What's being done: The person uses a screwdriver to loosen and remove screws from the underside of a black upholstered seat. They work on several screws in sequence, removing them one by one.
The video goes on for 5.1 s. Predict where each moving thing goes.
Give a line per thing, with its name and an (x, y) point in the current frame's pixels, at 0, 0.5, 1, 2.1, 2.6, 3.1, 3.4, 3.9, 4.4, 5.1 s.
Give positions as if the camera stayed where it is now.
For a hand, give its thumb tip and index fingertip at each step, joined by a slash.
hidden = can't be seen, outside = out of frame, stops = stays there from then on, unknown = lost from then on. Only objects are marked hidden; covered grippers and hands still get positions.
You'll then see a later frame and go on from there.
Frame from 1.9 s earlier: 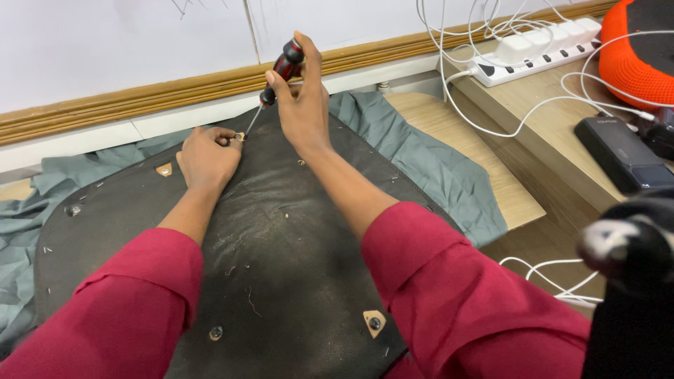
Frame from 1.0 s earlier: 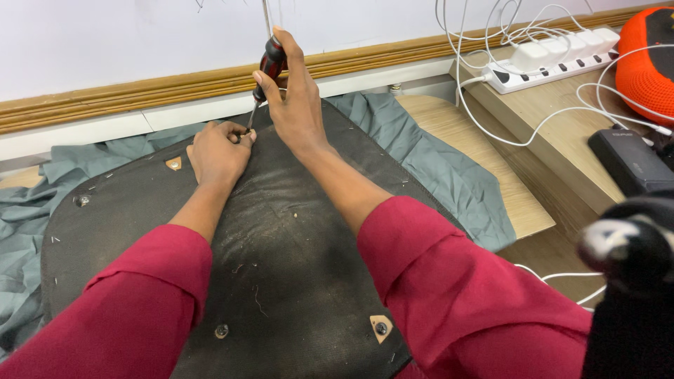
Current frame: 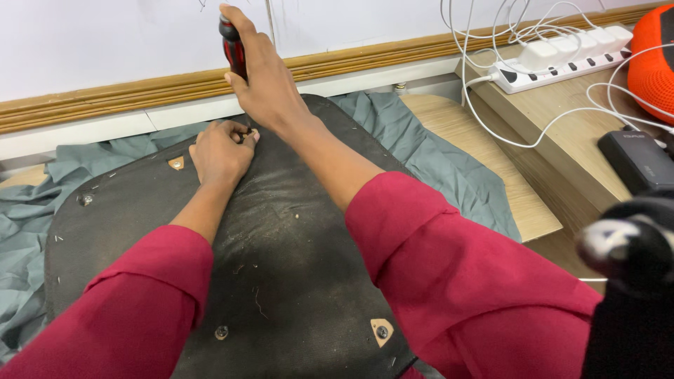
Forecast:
red and black screwdriver: (236, 61) (243, 68) (244, 65) (235, 68) (259, 71) (327, 124) (328, 125) (332, 129) (365, 165) (376, 160)
small dark screw: (249, 132) (247, 132) (248, 132) (245, 134) (249, 133) (252, 132) (257, 131) (265, 130) stops
left hand: (256, 137)/(245, 133) (255, 137)/(243, 133) (254, 134)/(244, 135) (253, 137)/(243, 136) (251, 136)/(246, 131) (251, 135)/(248, 134) (251, 132)/(248, 136) (249, 127)/(248, 133) (256, 150)/(261, 145) (255, 157)/(261, 155)
right hand: (230, 74)/(226, 6) (237, 81)/(239, 11) (236, 76)/(241, 9) (240, 77)/(231, 8) (254, 72)/(270, 15) (329, 115)/(361, 97) (318, 117)/(350, 98) (321, 119)/(350, 98) (348, 116)/(347, 116) (350, 146)/(363, 126)

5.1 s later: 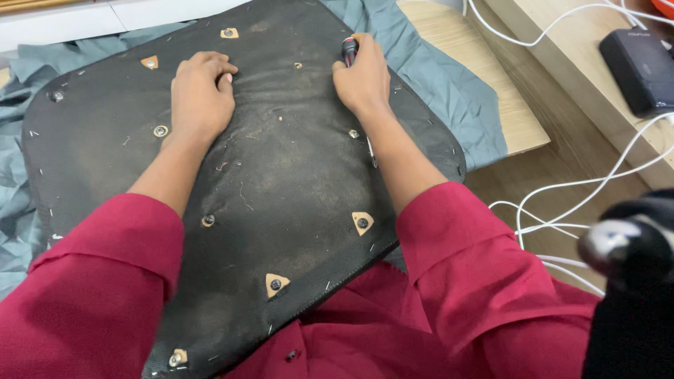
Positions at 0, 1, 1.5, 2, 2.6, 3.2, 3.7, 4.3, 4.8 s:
red and black screwdriver: (351, 58) (314, 54) (315, 53) (315, 52) (315, 50) (226, 102) stops
black upholstered seat: (247, 147) (247, 147) (247, 147) (247, 147) (247, 147) (247, 147) (248, 179) (217, 187) (214, 189)
small dark screw: (229, 33) (228, 34) hidden hidden hidden (183, 63) stops
left hand: (226, 77)/(233, 75) (228, 44)/(228, 39) (232, 39)/(217, 22) (243, 41)/(216, 17) (231, 30)/(235, 28) (217, 47)/(204, 28) (194, 30)/(165, 36) (144, 43)/(112, 54) (128, 55)/(105, 64)
right hand: (339, 63)/(356, 37) (306, 72)/(323, 55) (304, 70)/(321, 52) (306, 68)/(321, 50) (305, 67)/(321, 50) (296, 39)/(320, 24) (359, 61)/(376, 61) (318, 55)/(335, 56) (341, 72)/(364, 84)

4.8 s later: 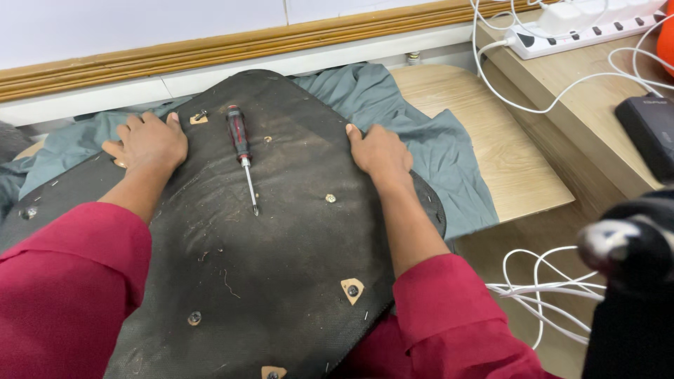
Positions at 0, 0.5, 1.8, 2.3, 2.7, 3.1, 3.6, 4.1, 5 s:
black upholstered seat: (229, 232) (241, 233) (262, 224) (297, 213) (306, 203) (285, 211) (285, 211) (283, 202) (309, 209)
left hand: (171, 115)/(152, 122) (173, 121)/(147, 136) (160, 131)/(141, 148) (166, 141)/(151, 150) (168, 131)/(156, 136) (189, 120)/(181, 123) (212, 126)/(211, 124) (174, 123)/(120, 134) (250, 130)/(240, 111)
right hand: (351, 127)/(373, 136) (384, 142)/(400, 165) (404, 137)/(429, 135) (385, 88)/(401, 82) (404, 32)/(406, 16) (302, 114)/(303, 111) (292, 136)/(297, 135) (365, 108)/(398, 100) (253, 140)/(283, 117)

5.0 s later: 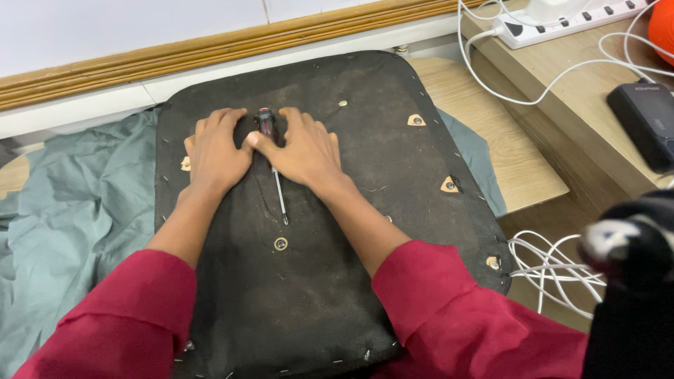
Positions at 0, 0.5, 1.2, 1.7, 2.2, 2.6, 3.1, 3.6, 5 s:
red and black screwdriver: (273, 160) (296, 162) (284, 171) stops
left hand: (252, 133)/(240, 114) (254, 128)/(256, 117) (239, 127)/(241, 117) (231, 125)/(237, 122) (234, 127)/(237, 122) (233, 114)/(234, 126) (230, 118)/(235, 116) (231, 118)/(236, 116) (234, 128)/(229, 102)
right hand: (258, 143)/(286, 118) (282, 155)/(299, 126) (271, 146)/(265, 140) (268, 103)/(261, 97) (262, 116)/(262, 108) (263, 124)/(254, 114) (254, 124)/(259, 114) (256, 122)/(262, 117) (253, 124)/(255, 117)

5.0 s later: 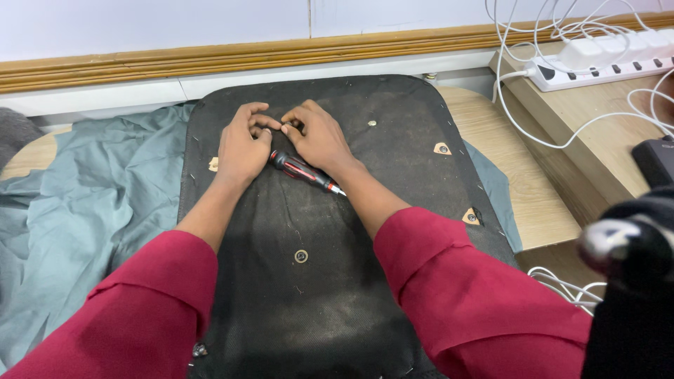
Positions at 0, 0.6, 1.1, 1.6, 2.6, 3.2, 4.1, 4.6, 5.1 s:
red and black screwdriver: (311, 176) (311, 176) (311, 176) (311, 176) (311, 176) (311, 176) (319, 60) (306, 55) (301, 53)
left hand: (265, 131)/(264, 106) (262, 130)/(263, 109) (263, 131)/(263, 111) (264, 131)/(267, 114) (264, 126)/(265, 113) (261, 127)/(264, 115) (281, 137)/(282, 124) (279, 137)/(282, 123) (275, 134)/(274, 125)
right hand: (284, 130)/(286, 122) (280, 136)/(291, 120) (281, 130)/(290, 122) (285, 133)/(290, 119) (283, 133)/(287, 115) (268, 156)/(294, 146) (320, 41)/outside (306, 51)/outside (294, 56)/outside

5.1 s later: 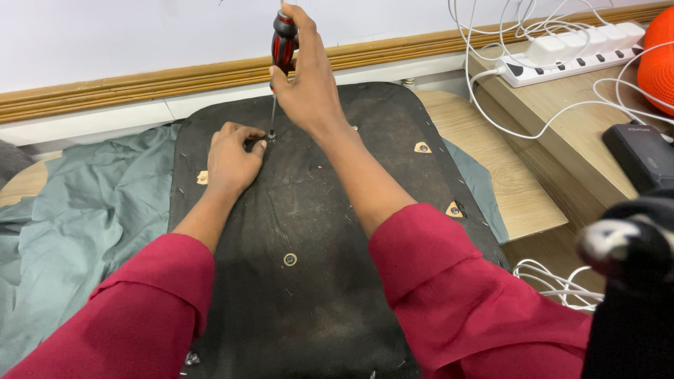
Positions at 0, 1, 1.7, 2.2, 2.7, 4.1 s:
red and black screwdriver: (280, 65) (276, 66) (275, 64) (274, 65) (274, 65) (266, 64)
right hand: (276, 68)/(287, 7) (278, 74)/(284, 10) (271, 68)/(275, 9) (272, 71)/(274, 9) (263, 71)/(275, 7) (261, 66)/(267, 2)

